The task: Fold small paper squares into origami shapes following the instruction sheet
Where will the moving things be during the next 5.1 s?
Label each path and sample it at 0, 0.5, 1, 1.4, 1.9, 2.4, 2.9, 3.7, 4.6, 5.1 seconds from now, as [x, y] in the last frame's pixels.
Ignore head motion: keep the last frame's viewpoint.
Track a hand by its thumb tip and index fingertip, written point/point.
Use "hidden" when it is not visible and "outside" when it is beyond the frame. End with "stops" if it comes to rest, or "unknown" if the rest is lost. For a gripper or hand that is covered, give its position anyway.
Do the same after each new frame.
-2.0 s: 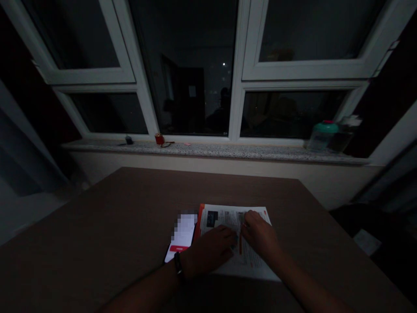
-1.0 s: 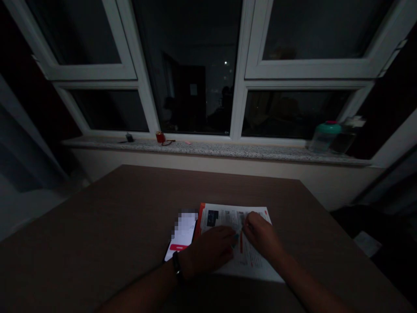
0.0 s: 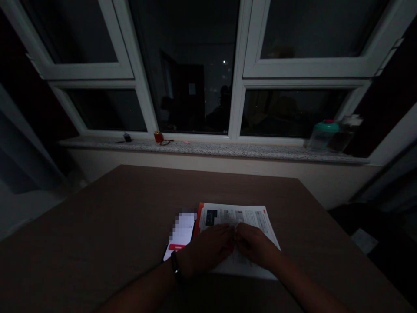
clear plastic packet with red trim: [233, 238] [230, 229] [230, 229] [231, 230] [235, 234] [220, 223] [221, 215] [227, 219] [222, 216] [222, 216]
small pale pink paper square: hidden hidden [239, 228] [242, 227] [245, 224] [245, 217] [231, 226] [231, 232] stops
left hand: [231, 252]/[240, 235] [232, 247]/[239, 230] [231, 247]/[238, 233] [231, 248]/[238, 231] [229, 253]/[240, 239] [220, 241]/[239, 238] [223, 240]/[232, 235] [226, 239]/[226, 240] [229, 247]/[236, 231] [229, 247]/[235, 232]
right hand: [240, 241]/[239, 245] [241, 239]/[240, 242] [241, 231]/[243, 234] [241, 246]/[239, 244] [245, 225]/[246, 226] [251, 225]/[243, 219] [246, 243]/[235, 244] [240, 238]/[236, 239] [241, 233]/[233, 227] [240, 236]/[229, 227]

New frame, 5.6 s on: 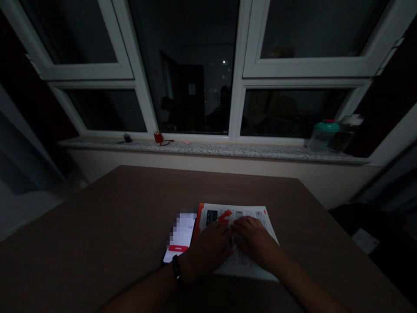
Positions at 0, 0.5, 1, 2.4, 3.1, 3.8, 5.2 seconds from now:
left hand: [231, 251]/[237, 236] [232, 252]/[235, 234] [232, 254]/[234, 234] [230, 254]/[236, 232] [231, 254]/[236, 237] [230, 257]/[238, 236] [233, 260]/[238, 234]
right hand: [239, 239]/[230, 229] [238, 238]/[230, 228] [235, 238]/[228, 224] [236, 247]/[229, 223] [238, 240]/[229, 224] [238, 240]/[229, 224] [236, 250]/[229, 223]

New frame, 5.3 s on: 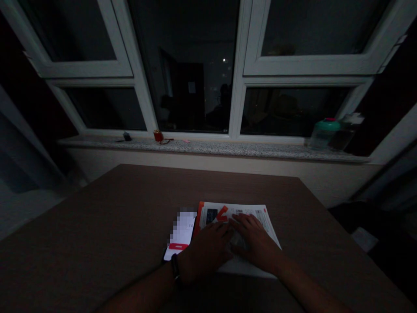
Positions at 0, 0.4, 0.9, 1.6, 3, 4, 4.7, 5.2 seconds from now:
left hand: [232, 258]/[237, 233] [231, 259]/[236, 235] [231, 258]/[237, 235] [232, 258]/[237, 237] [230, 257]/[235, 234] [229, 259]/[236, 236] [230, 257]/[235, 245] [229, 256]/[235, 244]
right hand: [235, 245]/[229, 221] [237, 237]/[228, 221] [237, 237]/[228, 220] [245, 229]/[236, 215] [237, 240]/[240, 240] stops

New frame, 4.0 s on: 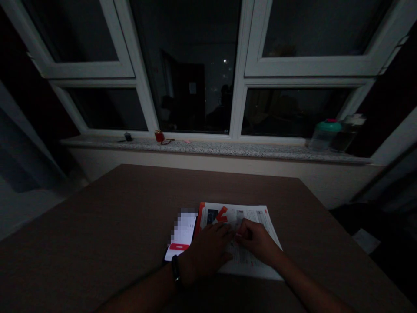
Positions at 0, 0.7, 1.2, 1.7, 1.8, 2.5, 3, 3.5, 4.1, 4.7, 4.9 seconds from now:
small pale pink paper square: [237, 235] [237, 237] [236, 235] [240, 230] [240, 229] [242, 226] [241, 229] [245, 225] [240, 230] [246, 223] [243, 225]
left hand: [230, 259]/[236, 236] [231, 257]/[236, 246] [230, 257]/[236, 245] [230, 257]/[233, 245] [231, 257]/[233, 246] [230, 253]/[234, 244] [229, 247]/[231, 246] [230, 242]/[231, 243] [230, 241]/[231, 241] [229, 242]/[237, 234] [231, 247]/[238, 229]
right hand: [238, 238]/[242, 238] [238, 238]/[242, 239] [237, 240]/[240, 240] [240, 233]/[243, 235] [241, 232]/[244, 233] [242, 227]/[245, 229] [241, 231]/[245, 233] [244, 224]/[249, 228] [241, 233]/[244, 233] [245, 223]/[249, 227] [243, 226]/[246, 228]

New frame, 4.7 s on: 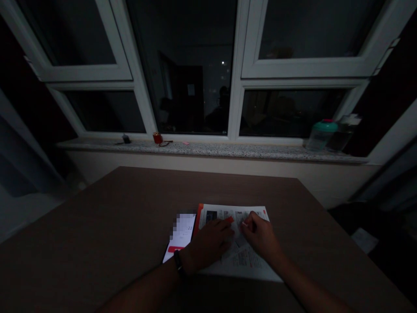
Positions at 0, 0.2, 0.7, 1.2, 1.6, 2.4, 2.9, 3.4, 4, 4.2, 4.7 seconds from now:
clear plastic packet with red trim: [227, 222] [227, 222] [227, 222] [227, 222] [227, 222] [224, 215] stops
small pale pink paper square: [245, 224] [242, 226] [238, 230] [238, 226] [236, 231] [233, 234] [235, 231] [236, 230] [235, 232] [232, 239] [233, 241]
left hand: [229, 244]/[236, 235] [230, 249]/[237, 230] [230, 242]/[236, 229] [232, 249]/[237, 226] [228, 239]/[236, 227] [228, 232]/[231, 231] [229, 235]/[233, 223] [228, 233]/[233, 222] [228, 233]/[233, 223] stops
right hand: [244, 224]/[248, 228] [242, 227]/[245, 230] [239, 231]/[240, 231] [238, 226]/[241, 228] [237, 234]/[241, 234] [236, 238]/[239, 237] [237, 235]/[241, 235] [237, 232]/[242, 233] [236, 235]/[240, 235] [235, 245]/[239, 242] [234, 247]/[239, 244]

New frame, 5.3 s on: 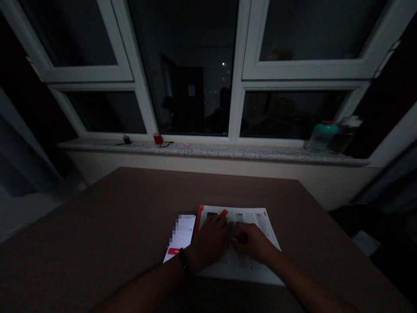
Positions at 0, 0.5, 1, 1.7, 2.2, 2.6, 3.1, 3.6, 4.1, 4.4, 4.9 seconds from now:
small pale pink paper square: [233, 238] [237, 231] [237, 233] [240, 227] [239, 229] [239, 229] [239, 229] [240, 229] [239, 230] [237, 231] [244, 221]
left hand: [229, 235]/[233, 228] [228, 243]/[233, 228] [232, 247]/[234, 231] [232, 247]/[235, 231] [232, 248]/[236, 237] [233, 250]/[237, 232] [232, 253]/[238, 229] [233, 252]/[237, 220] [234, 254]/[238, 220] [230, 250]/[237, 229] [233, 248]/[238, 231]
right hand: [236, 242]/[240, 241] [238, 233]/[242, 234] [237, 236]/[241, 236] [240, 229]/[243, 230] [238, 231]/[241, 232] [239, 229]/[242, 230] [239, 230]/[242, 232] [240, 231]/[242, 231] [240, 230]/[242, 231] [238, 233]/[240, 234] [244, 221]/[247, 225]

